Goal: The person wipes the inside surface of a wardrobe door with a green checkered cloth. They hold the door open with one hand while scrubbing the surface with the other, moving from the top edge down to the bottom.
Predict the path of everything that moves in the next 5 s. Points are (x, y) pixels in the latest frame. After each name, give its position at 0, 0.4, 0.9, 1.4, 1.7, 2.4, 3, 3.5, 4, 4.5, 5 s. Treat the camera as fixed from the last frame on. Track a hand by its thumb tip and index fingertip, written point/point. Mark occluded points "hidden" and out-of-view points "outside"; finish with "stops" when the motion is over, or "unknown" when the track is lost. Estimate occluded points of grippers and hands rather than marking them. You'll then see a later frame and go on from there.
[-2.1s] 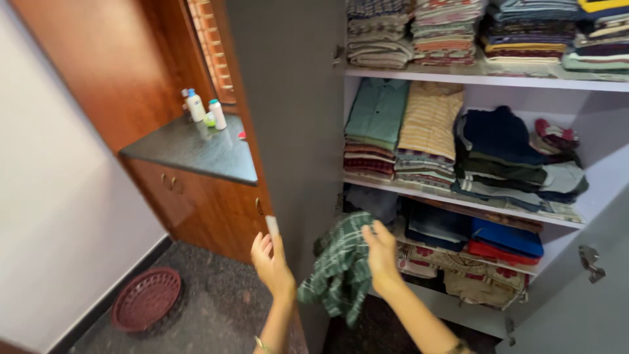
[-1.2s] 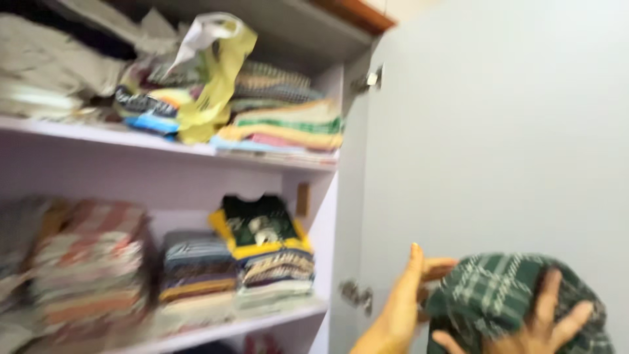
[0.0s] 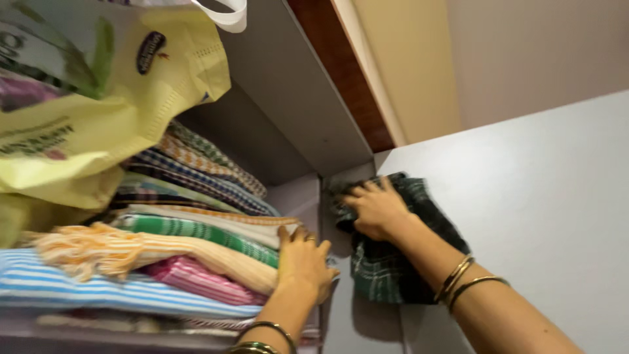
green checkered cloth: (398, 241) (472, 201) (449, 184) outside outside (574, 195) (446, 231) (381, 225) (359, 223) (373, 274) (412, 258)
left hand: (337, 272)/(322, 244) (360, 233)/(334, 206) (398, 198)/(370, 189) (403, 197)/(369, 189) (403, 197)/(371, 190) (403, 198)/(372, 190) (347, 223)/(339, 190) (321, 251)/(306, 231) (325, 250)/(312, 233) (313, 264)/(305, 235) (320, 274)/(307, 241)
right hand: (360, 225)/(344, 201) (455, 162)/(451, 134) (421, 147)/(428, 128) outside outside (570, 132)/(547, 121) (417, 208)/(432, 162) (359, 194)/(358, 178) (348, 199)/(350, 179) (340, 246)/(323, 228) (411, 223)/(387, 192)

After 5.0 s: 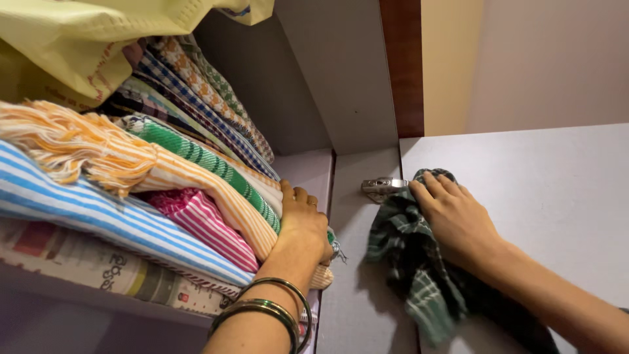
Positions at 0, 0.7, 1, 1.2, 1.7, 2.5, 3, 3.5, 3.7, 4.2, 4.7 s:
green checkered cloth: (428, 256) (379, 231) (466, 251) (541, 205) (455, 185) (621, 173) outside outside outside outside outside
left hand: (321, 256)/(310, 220) (320, 253)/(307, 217) (324, 258)/(311, 217) (342, 231)/(337, 202) (378, 196)/(383, 181) (380, 200)/(383, 185) (440, 199)/(388, 176) (439, 208)/(384, 185) (440, 216)/(385, 188) (433, 229)/(385, 177) (426, 242)/(391, 186)
right hand: (432, 218)/(412, 180) (367, 190)/(356, 172) (464, 199)/(422, 182) (545, 161)/(520, 136) (398, 178)/(395, 151) (571, 140)/(585, 115) (614, 139)/(623, 109) outside outside (600, 168)/(623, 127) (623, 177)/outside

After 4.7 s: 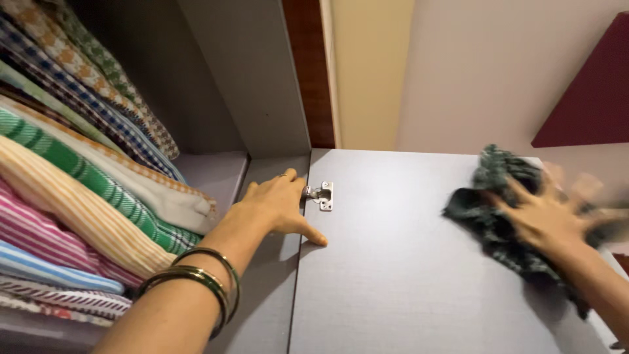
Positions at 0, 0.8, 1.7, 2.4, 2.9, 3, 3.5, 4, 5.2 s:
green checkered cloth: (516, 218) (361, 257) (295, 255) (298, 300) (429, 256) (379, 256) (560, 271) (538, 234) (602, 306)
left hand: (321, 250)/(298, 195) (264, 287)/(277, 183) (214, 274)/(226, 236) (217, 275)/(224, 233) (222, 290)/(244, 244) (291, 299)/(278, 219) (375, 319)/(331, 237) (440, 300)/(411, 235) (424, 321)/(411, 265)
right hand: (488, 199)/(505, 170) (327, 277)/(300, 230) (259, 270)/(244, 222) (267, 328)/(246, 273) (380, 233)/(414, 198) (341, 262)/(345, 213) (508, 236)/(547, 219) (510, 233)/(511, 200) (579, 321)/(532, 254)

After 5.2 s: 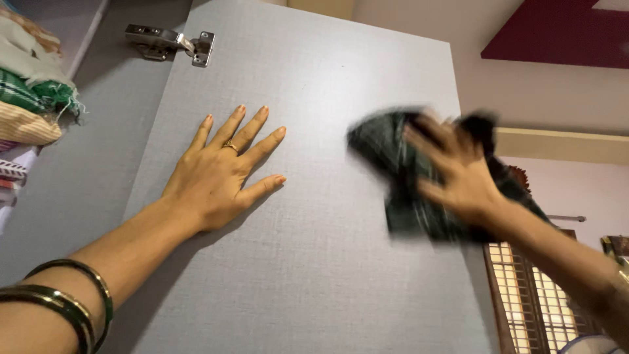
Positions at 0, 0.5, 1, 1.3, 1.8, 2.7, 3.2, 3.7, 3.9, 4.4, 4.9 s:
green checkered cloth: (437, 177) (335, 192) (337, 185) (344, 145) (291, 132) (133, 210) (122, 215) (99, 337) (69, 328) outside outside
left hand: (282, 182)/(283, 132) (227, 198)/(246, 152) (223, 194)/(238, 148) (204, 177)/(204, 131) (147, 230)/(141, 136) (13, 180)/(30, 139) outside outside outside outside outside
right hand: (414, 187)/(403, 134) (327, 201)/(311, 163) (302, 196)/(303, 137) (332, 152)/(312, 108) (259, 138)/(252, 96) (85, 239)/(65, 175) (60, 242)/(44, 173) outside/(53, 321) outside outside outside

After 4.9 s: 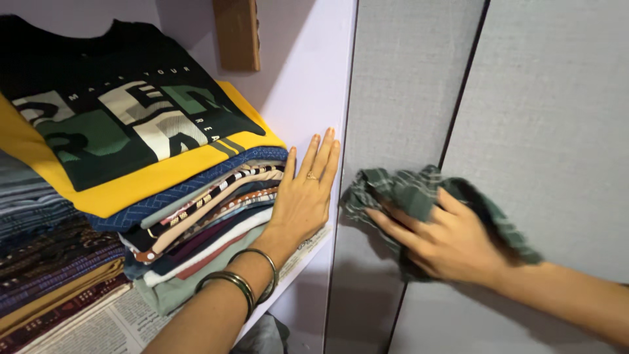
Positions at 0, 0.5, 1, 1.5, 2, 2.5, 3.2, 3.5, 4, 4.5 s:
green checkered cloth: (428, 216) (447, 225) (414, 179) outside outside hidden hidden outside hidden hidden
left hand: (322, 188)/(334, 139) (319, 193)/(333, 145) (324, 199)/(327, 171) outside outside outside outside outside outside outside
right hand: (408, 248)/(373, 210) (438, 252)/(407, 232) (390, 201)/(360, 178) outside outside unknown

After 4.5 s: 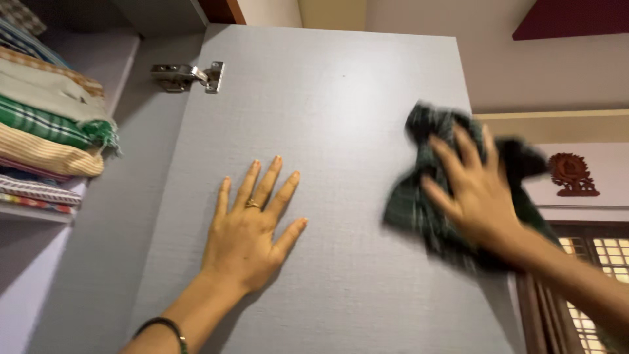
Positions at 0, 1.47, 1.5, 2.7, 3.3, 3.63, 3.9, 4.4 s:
green checkered cloth: (462, 192) (268, 142) (261, 158) (272, 169) (250, 178) (262, 175) (266, 184) (309, 165)
left hand: (303, 221)/(297, 174) (176, 281)/(161, 187) (175, 285)/(158, 186) outside/(126, 202) outside/(128, 204) stops
right hand: (422, 184)/(433, 139) (223, 155)/(230, 112) (214, 171)/(220, 126) (238, 180)/(233, 136) (248, 159)/(249, 140) (260, 182)/(243, 139) (278, 167)/(246, 148) (309, 163)/(314, 121)

